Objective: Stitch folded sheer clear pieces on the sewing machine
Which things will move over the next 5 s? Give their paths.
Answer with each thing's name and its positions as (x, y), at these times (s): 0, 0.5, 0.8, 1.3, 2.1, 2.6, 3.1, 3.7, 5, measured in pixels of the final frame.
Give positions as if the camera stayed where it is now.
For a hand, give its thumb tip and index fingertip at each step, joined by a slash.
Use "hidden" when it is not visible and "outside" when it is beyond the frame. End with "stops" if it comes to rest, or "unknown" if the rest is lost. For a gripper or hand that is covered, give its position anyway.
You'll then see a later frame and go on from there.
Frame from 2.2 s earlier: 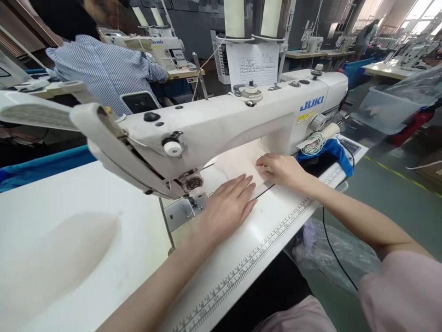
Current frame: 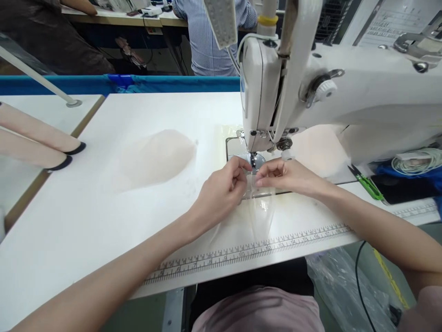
left hand: (239, 183)/(250, 173) (248, 182)/(247, 182) (248, 180)/(251, 183) (249, 181)/(250, 183) (250, 181)/(252, 184) (249, 182)/(251, 182) (247, 183)/(254, 181) (249, 184)/(246, 185) (257, 197)/(262, 184)
right hand: (255, 185)/(256, 184) (256, 182)/(256, 182) (257, 182)/(255, 178) (258, 184)/(256, 180) (259, 182)/(255, 182) (259, 185)/(255, 183) (259, 184)/(256, 180) (260, 184)/(255, 183) (262, 169)/(262, 173)

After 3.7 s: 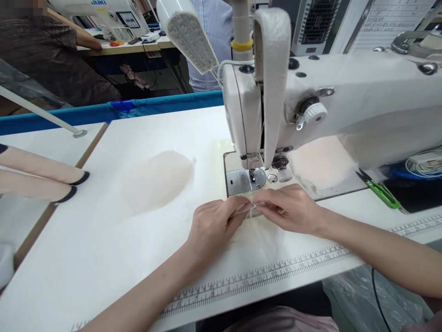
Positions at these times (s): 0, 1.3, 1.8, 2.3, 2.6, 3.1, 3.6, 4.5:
sheer translucent fabric piece: (253, 224) (262, 215) (260, 212) (258, 205) (259, 201) (259, 201) (258, 197) (259, 191)
left hand: (249, 207)/(246, 206) (259, 217)/(263, 202) (257, 212)/(260, 195) (257, 210)/(259, 192) (257, 207)/(261, 189) (258, 205)/(260, 187) (257, 203)/(260, 186) (260, 191)/(248, 209)
right hand: (260, 206)/(255, 205) (263, 184)/(263, 188) (270, 180)/(265, 172) (267, 191)/(261, 182) (267, 187)/(262, 185) (269, 187)/(263, 183) (272, 183)/(264, 180) (270, 185)/(263, 186)

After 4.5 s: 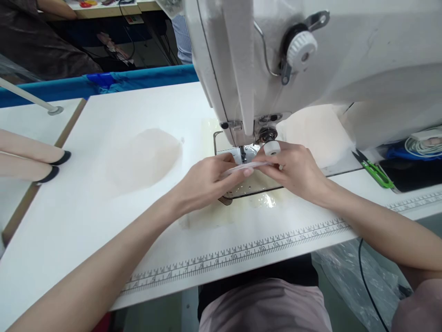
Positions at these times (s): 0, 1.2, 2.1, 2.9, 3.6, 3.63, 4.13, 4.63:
sheer translucent fabric piece: (247, 170) (246, 180) (243, 174) (244, 177) (244, 172) (244, 172) (244, 169) (243, 167)
left hand: (248, 170)/(236, 188) (237, 189)/(247, 176) (240, 175)/(249, 166) (240, 190)/(251, 177) (238, 181)/(248, 170) (237, 180)/(247, 170) (236, 173)/(244, 166) (236, 172)/(241, 161)
right hand: (259, 164)/(252, 165) (259, 174)/(255, 181) (254, 166)/(251, 170) (258, 172)/(255, 180) (259, 165)/(253, 173) (259, 165)/(253, 173) (261, 159)/(255, 166) unknown

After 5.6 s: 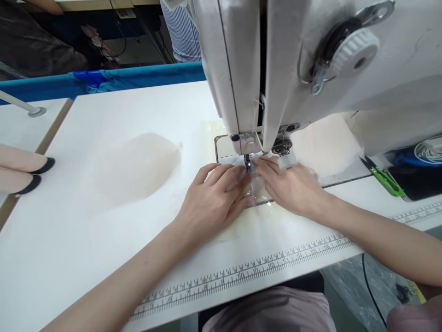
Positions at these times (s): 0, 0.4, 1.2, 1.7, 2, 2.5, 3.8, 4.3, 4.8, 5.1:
left hand: (249, 194)/(251, 179) (257, 202)/(253, 178) (256, 215)/(256, 190) (257, 218)/(253, 202) (246, 206)/(248, 204) (239, 189)/(252, 179) (245, 198)/(256, 189) (241, 205)/(255, 189) (242, 204)/(256, 188) (242, 200)/(256, 184)
right hand: (271, 176)/(258, 170) (267, 172)/(256, 164) (269, 177)/(258, 177) (259, 209)/(260, 191) (262, 205)/(257, 191) (260, 186)/(257, 187) (263, 201)/(261, 205) (266, 200)/(270, 212) (268, 198)/(268, 208) (268, 194)/(268, 204)

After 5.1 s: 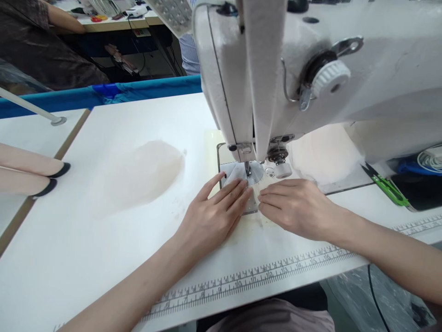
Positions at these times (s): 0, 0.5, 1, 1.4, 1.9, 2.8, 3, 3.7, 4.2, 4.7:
sheer translucent fabric piece: (252, 192) (250, 189) (249, 188) (249, 185) (247, 182) (246, 175) (242, 174) (241, 198) (236, 206) (233, 214)
left hand: (241, 207)/(256, 191) (239, 202)/(254, 190) (245, 207)/(255, 192) (245, 203)/(252, 187) (245, 201)/(250, 184) (243, 189)/(243, 166) (239, 193)/(236, 178) (232, 190)/(229, 195) (231, 207)/(241, 177) (229, 195)/(235, 196)
right hand: (266, 201)/(268, 211) (266, 196)/(265, 204) (262, 192)/(256, 195) (262, 190)/(256, 191) (256, 192)/(256, 187) (258, 185)/(256, 176) (260, 182)/(256, 173) (254, 204)/(263, 201) (252, 219)/(249, 220) (253, 206)/(253, 199)

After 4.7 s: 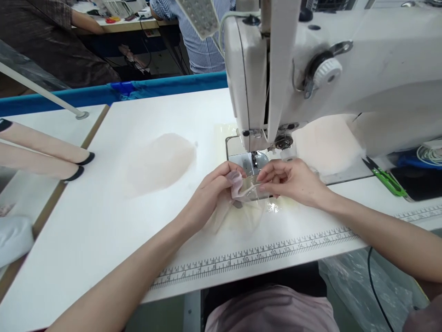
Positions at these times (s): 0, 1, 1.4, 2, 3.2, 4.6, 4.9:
sheer translucent fabric piece: (242, 196) (247, 195) (244, 194) (245, 195) (255, 190) (255, 178) (256, 177)
left hand: (238, 179)/(243, 180) (252, 187)/(256, 183) (249, 186)/(250, 187) (247, 184)/(251, 186) (253, 187)/(248, 178) (261, 194)/(261, 175) (261, 194)/(260, 175)
right hand: (259, 190)/(259, 184) (259, 190)/(259, 190) (258, 188)/(254, 187) (258, 189)/(253, 188) (260, 179)/(260, 185) (266, 174)/(264, 173) (265, 174)/(265, 174)

